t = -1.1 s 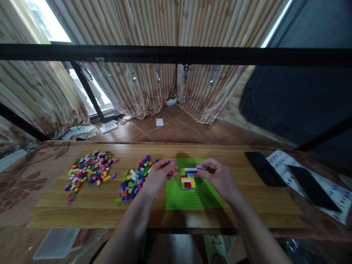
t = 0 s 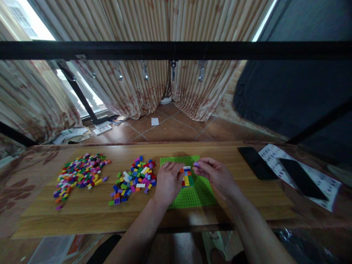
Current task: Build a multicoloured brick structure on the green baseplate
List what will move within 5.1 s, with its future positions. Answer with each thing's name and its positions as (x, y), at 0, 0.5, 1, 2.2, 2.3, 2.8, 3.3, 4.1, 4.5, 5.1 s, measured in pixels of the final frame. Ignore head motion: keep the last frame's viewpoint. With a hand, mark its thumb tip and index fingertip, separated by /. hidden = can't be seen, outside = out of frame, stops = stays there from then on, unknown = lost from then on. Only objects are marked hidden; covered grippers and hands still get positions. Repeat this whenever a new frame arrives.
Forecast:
small lavender brick: (196, 164) hidden hidden (184, 171) stops
left hand: (183, 172)/(187, 168) (178, 175)/(182, 165) (177, 170)/(177, 164) (181, 170)/(182, 168) stops
right hand: (197, 162)/(198, 164) (194, 168)/(193, 167) (186, 179)/(180, 178) (188, 172)/(183, 173) (187, 172)/(183, 173) (190, 173)/(189, 172) (189, 173)/(188, 172) (187, 172)/(186, 170) (188, 174)/(185, 172) (189, 170)/(189, 170)

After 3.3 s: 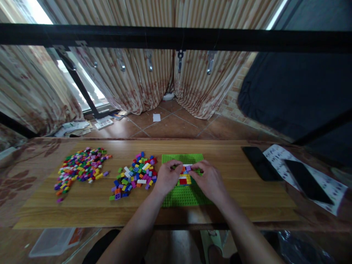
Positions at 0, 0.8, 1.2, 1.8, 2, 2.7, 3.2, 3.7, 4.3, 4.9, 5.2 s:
left hand: (182, 166)/(184, 167) (182, 166)/(184, 166) (186, 168)/(184, 167) (186, 168)/(184, 167) (184, 168)/(184, 167) (166, 162)/(169, 159) (149, 166)/(153, 164) (142, 163)/(145, 162) (128, 169)/(133, 168) (120, 173)/(126, 171) (115, 173)/(122, 171)
right hand: (191, 171)/(190, 170) (189, 170)/(188, 168) (190, 172)/(187, 170) (191, 168)/(191, 168) (190, 168)/(191, 168) (193, 167)/(194, 166) (198, 164)/(198, 163) (199, 162)/(198, 163) (180, 170)/(176, 168) (141, 180)/(138, 175) (134, 177)/(126, 174)

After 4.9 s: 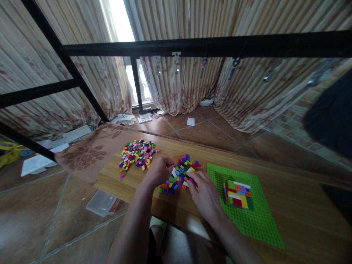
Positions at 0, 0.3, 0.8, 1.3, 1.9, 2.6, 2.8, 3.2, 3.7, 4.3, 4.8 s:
small lavender brick: hidden hidden hidden hidden (199, 176) (254, 190) (252, 189) (249, 191) hidden hidden hidden
left hand: (170, 168)/(174, 167) (165, 166)/(170, 166) (174, 169)/(178, 171) (177, 172)/(182, 172) (174, 164)/(179, 164) (230, 180)/(233, 180) (232, 181)/(234, 181) (232, 181)/(234, 181) (232, 182)/(235, 183) (212, 171)/(215, 174) (166, 191)/(164, 186)
right hand: (189, 180)/(185, 175) (180, 175)/(173, 169) (189, 173)/(185, 175) (178, 192)/(177, 188) (198, 178)/(193, 173) (256, 191)/(251, 188) (254, 190)/(251, 188) (249, 187)/(247, 183) (246, 186)/(244, 183) (256, 186)/(253, 182) (265, 186)/(261, 183)

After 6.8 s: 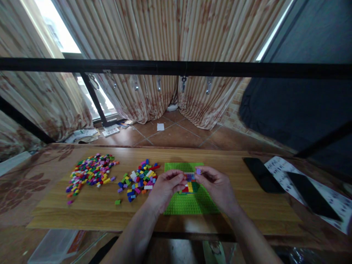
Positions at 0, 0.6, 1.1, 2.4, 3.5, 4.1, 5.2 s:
small lavender brick: (198, 171) (196, 180) (194, 182) (192, 177) stops
small orange brick: hidden hidden (176, 177) (174, 175) hidden (189, 181) (189, 180)
left hand: (185, 176)/(183, 175) (180, 178)/(180, 175) (180, 180)/(181, 177) (176, 178)/(178, 171) (192, 182)/(195, 184) (182, 182)/(185, 183) (186, 182)/(187, 183)
right hand: (196, 176)/(194, 170) (197, 184)/(192, 179) (196, 186)/(192, 180) (193, 178)/(194, 176) (196, 173)/(194, 177) (196, 173)/(194, 178) (193, 177)/(193, 177)

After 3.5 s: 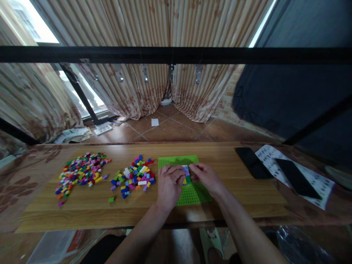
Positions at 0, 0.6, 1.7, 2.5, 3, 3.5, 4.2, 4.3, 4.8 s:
small lavender brick: hidden hidden hidden hidden hidden hidden hidden (135, 170) (146, 175)
left hand: (185, 175)/(188, 176) (176, 176)/(179, 176) (180, 175)/(180, 176) (179, 177)/(181, 176) (148, 162)/(152, 161) (119, 176)/(126, 171) (134, 177)/(135, 174) (134, 177)/(138, 174) (155, 180)/(160, 173)
right hand: (189, 165)/(188, 170) (189, 166)/(188, 171) (186, 170)/(187, 169) (183, 171)/(184, 169) (187, 168)/(188, 165) (182, 184)/(178, 165) (184, 175)/(183, 158) (183, 173)/(183, 158) (162, 180)/(156, 173)

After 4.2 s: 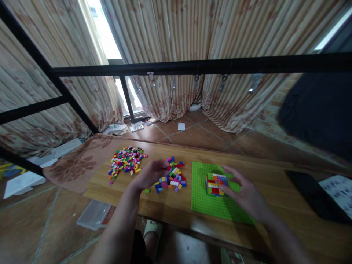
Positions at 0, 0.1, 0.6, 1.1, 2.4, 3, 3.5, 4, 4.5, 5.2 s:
small lavender brick: hidden (173, 168) (184, 175) (196, 182) (214, 180) stops
small red brick: hidden hidden (197, 180) (208, 177) hidden hidden hidden hidden hidden hidden
left hand: (172, 175)/(172, 172) (175, 175)/(176, 172) (195, 182)/(198, 177) (197, 181)/(199, 177) (217, 184)/(218, 181) (217, 184)/(216, 175) (210, 178)/(211, 171) (210, 180)/(212, 171) (208, 181)/(210, 172) (200, 173)/(201, 166)
right hand: (221, 185)/(221, 167) (222, 183)/(222, 167) (202, 184)/(197, 176) (209, 181)/(204, 178) (244, 176)/(238, 174) (252, 176)/(244, 174) (227, 180)/(227, 177) (217, 179)/(223, 174) (216, 179)/(222, 173) (240, 172)/(235, 174)

